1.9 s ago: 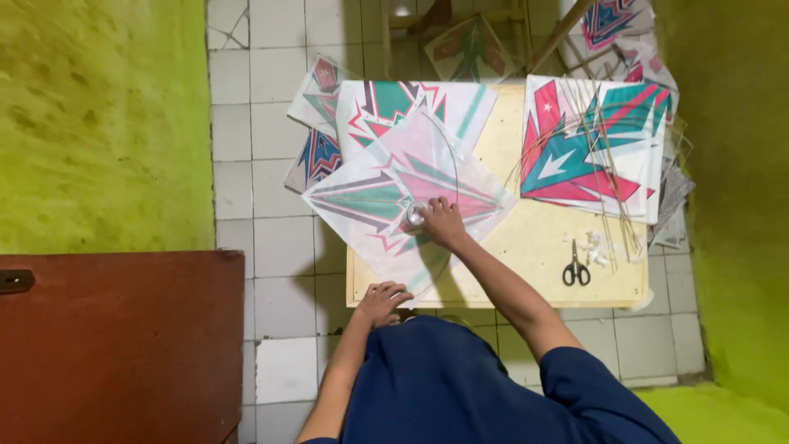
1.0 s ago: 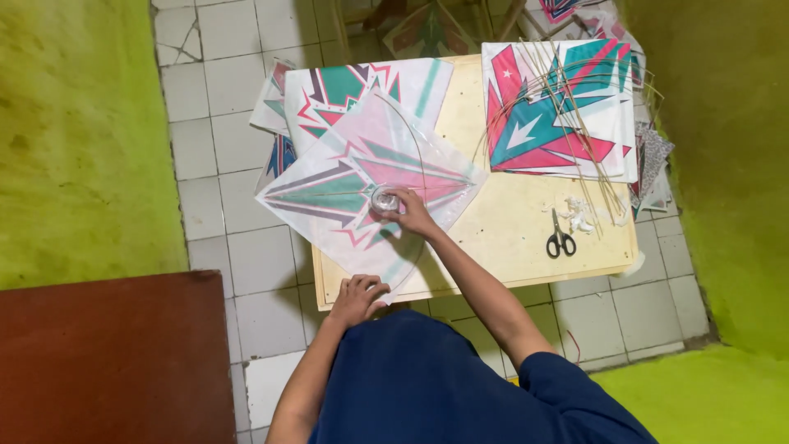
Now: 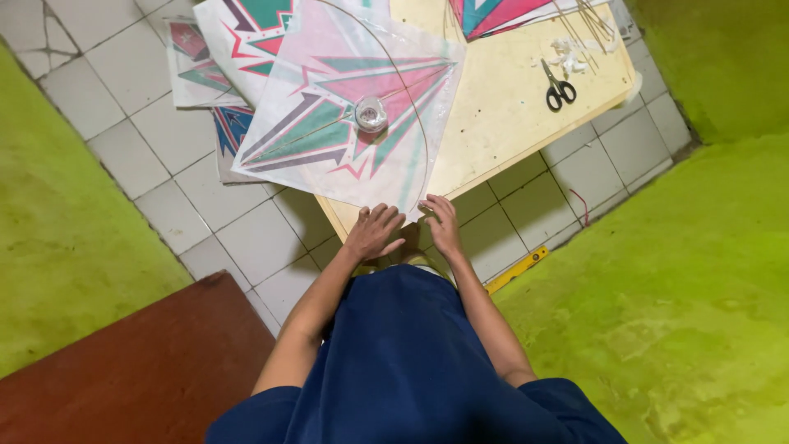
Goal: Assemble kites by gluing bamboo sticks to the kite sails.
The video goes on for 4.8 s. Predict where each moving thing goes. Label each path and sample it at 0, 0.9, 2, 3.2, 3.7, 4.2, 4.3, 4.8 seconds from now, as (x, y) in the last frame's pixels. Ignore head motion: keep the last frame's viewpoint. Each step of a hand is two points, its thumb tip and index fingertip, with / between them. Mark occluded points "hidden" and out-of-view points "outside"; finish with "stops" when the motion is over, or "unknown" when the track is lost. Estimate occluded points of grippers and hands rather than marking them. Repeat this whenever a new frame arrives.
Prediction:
right hand: (428, 220)/(420, 202) (420, 219)/(413, 199) (439, 212)/(413, 202) (447, 192)/(429, 181) (440, 199)/(419, 196) (446, 176)/(434, 165) (447, 174)/(433, 164) (448, 152)/(440, 144)

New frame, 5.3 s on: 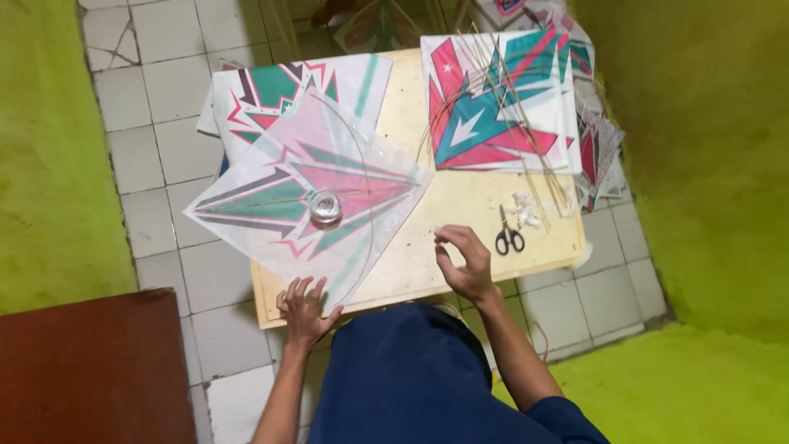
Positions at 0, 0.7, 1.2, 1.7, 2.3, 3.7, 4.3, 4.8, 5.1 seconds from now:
translucent pink and green kite with bamboo frame: (311, 200) (321, 200) (325, 185) (321, 184) (313, 179) (319, 194) (324, 199) (333, 194) (332, 194)
small clear glue cup: (324, 206) (324, 206) (324, 206) (323, 189) (465, 237) (477, 238) stops
left hand: (344, 306)/(326, 278) (393, 270)/(373, 262) (355, 279)/(335, 277) (336, 284)/(305, 281) (357, 241)/(354, 240) (359, 270)/(354, 252) (401, 265)/(398, 252) (407, 251)/(409, 248) (416, 248)/(415, 245)
right hand: (438, 244)/(435, 231) (430, 196)/(416, 186) (410, 202)/(408, 189) (323, 210)/(311, 157) (448, 246)/(481, 216) (470, 255)/(486, 215) (423, 253)/(418, 221) (437, 249)/(435, 213) (434, 246)/(434, 210)

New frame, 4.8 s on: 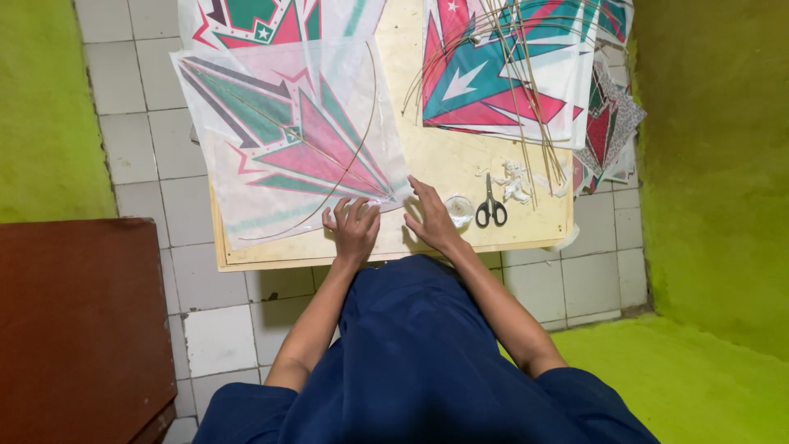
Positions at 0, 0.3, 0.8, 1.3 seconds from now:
left hand: (376, 214)/(378, 210) (386, 211)/(385, 209) (383, 210)/(388, 202) (395, 205)/(395, 206)
right hand: (407, 215)/(409, 177) (404, 212)/(409, 173) (407, 208)/(421, 167) (410, 207)/(414, 165)

